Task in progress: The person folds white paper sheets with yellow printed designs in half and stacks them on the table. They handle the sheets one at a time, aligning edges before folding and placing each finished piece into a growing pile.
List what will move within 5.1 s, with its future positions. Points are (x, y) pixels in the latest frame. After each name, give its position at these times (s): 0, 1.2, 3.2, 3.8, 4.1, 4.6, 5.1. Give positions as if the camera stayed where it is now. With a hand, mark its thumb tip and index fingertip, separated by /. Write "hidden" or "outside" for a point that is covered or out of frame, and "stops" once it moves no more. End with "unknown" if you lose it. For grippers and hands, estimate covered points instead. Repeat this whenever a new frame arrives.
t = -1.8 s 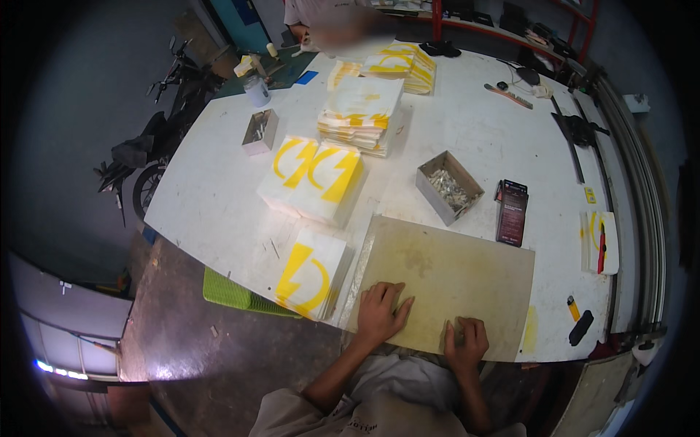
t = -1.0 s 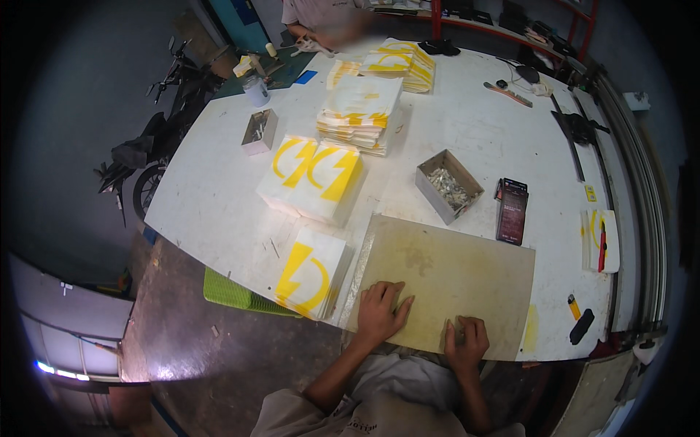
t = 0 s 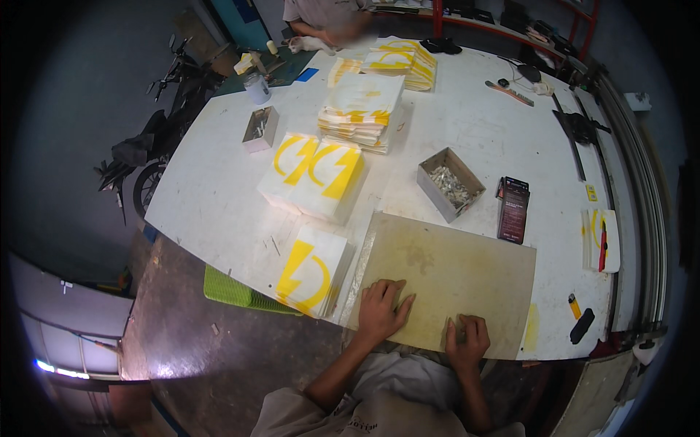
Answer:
bundle of white sheets with yellow print: (363, 98) (363, 98) (440, 312) (448, 322) (446, 298) (457, 322) (455, 338)
right hand: (453, 324)/(462, 318) (441, 300)/(445, 292) (500, 296)/(499, 288) (541, 334)/(538, 272) (446, 354)/(470, 325) (470, 331)/(477, 314) (455, 358)/(492, 318)

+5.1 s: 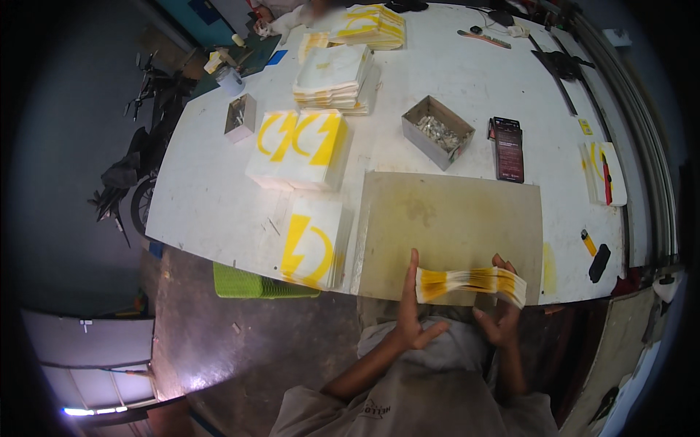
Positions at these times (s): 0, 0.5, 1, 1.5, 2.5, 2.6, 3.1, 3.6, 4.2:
bundle of white sheets with yellow print: (470, 286) (467, 305) (468, 290) (461, 281) (460, 278) stops
left hand: (447, 321)/(411, 262) (443, 311)/(432, 273) (442, 296)/(430, 272) (441, 281)/(424, 269) (437, 279)/(420, 268) (436, 278)/(421, 268) stops
right hand: (475, 310)/(506, 263) (484, 301)/(497, 280) (487, 287)/(497, 276) (478, 279)/(487, 266) (467, 280)/(473, 265) (468, 277)/(473, 264) stops

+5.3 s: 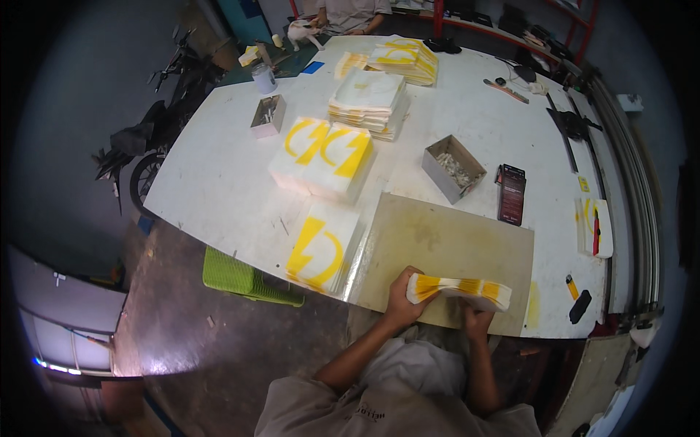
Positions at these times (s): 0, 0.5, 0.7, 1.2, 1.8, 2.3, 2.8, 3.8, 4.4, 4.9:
bundle of white sheets with yellow print: (459, 291) (457, 292) (451, 288) (462, 266) (475, 251) (432, 258) (450, 299) (470, 279) stops
left hand: (439, 290)/(426, 279) (435, 289)/(423, 279) (431, 289)/(422, 279) (442, 286)/(432, 273) (447, 301)/(407, 254) (426, 273)/(414, 257) (425, 303)/(434, 273) (439, 291)/(416, 252) (442, 292)/(435, 264) (448, 290)/(439, 263)
right hand: (461, 301)/(468, 291) (460, 302)/(465, 291) (455, 298)/(460, 288) (468, 295)/(477, 285) (475, 302)/(488, 289) (440, 313)/(445, 289) (484, 301)/(471, 274) (482, 295)/(497, 272) (482, 288)/(491, 275) (477, 291)/(494, 268)

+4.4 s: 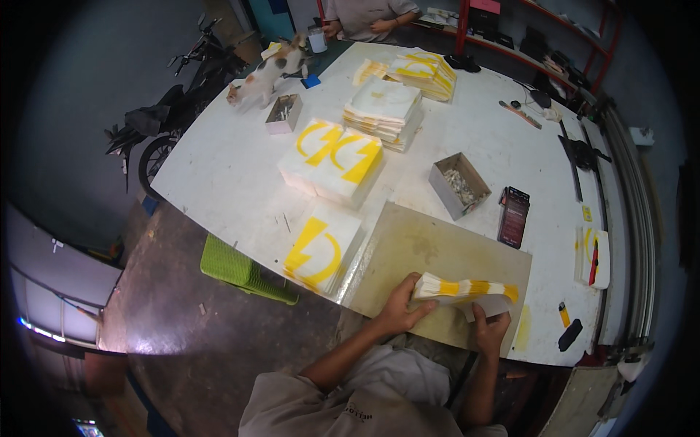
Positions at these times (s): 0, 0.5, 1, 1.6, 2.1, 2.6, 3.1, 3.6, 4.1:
bundle of white sheets with yellow print: (466, 293) (468, 295) (470, 291) (474, 305) (470, 301) (472, 299) (449, 313) (438, 305) (440, 312)
left hand: (434, 306)/(431, 277) (440, 305)/(435, 277) (444, 304)/(434, 283) (445, 318)/(439, 302) (442, 317)/(440, 296) (433, 318)/(437, 295) (428, 314)/(436, 305) (426, 314)/(424, 309) (428, 317)/(425, 309)
right hand: (475, 306)/(485, 295) (470, 308)/(488, 288) (470, 302)/(493, 287) (472, 306)/(490, 296) (467, 305)/(476, 297) (470, 303)/(487, 295) (481, 331)/(483, 297) (467, 317)/(478, 309) (464, 326)/(482, 318)

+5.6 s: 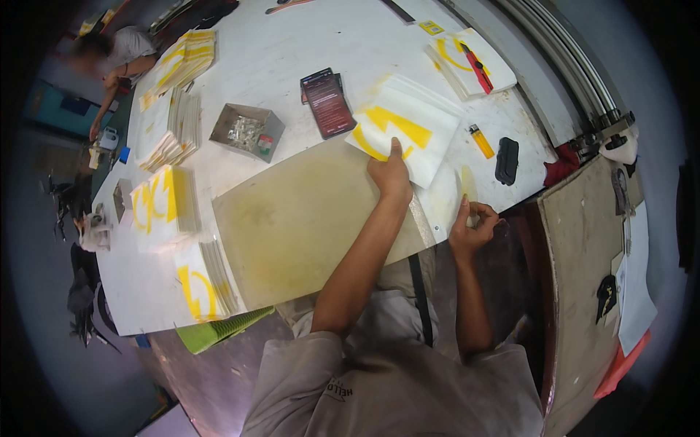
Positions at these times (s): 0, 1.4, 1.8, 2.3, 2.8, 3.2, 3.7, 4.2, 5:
left hand: (396, 137)/(389, 136) (265, 276)/(254, 271) (276, 268)/(266, 265) (284, 273)/(278, 270) (290, 274)/(281, 273) (287, 271)/(279, 269) (283, 269)/(276, 270) (279, 272)/(273, 272) (276, 275)/(273, 279)
right hand: (465, 200)/(475, 205) (478, 187)/(488, 180) (468, 177)/(486, 172) (479, 179)/(497, 173) (474, 180)/(494, 175) (467, 175)/(489, 169) (459, 172)/(483, 167) (450, 184)/(471, 177) (398, 179)/(406, 152)

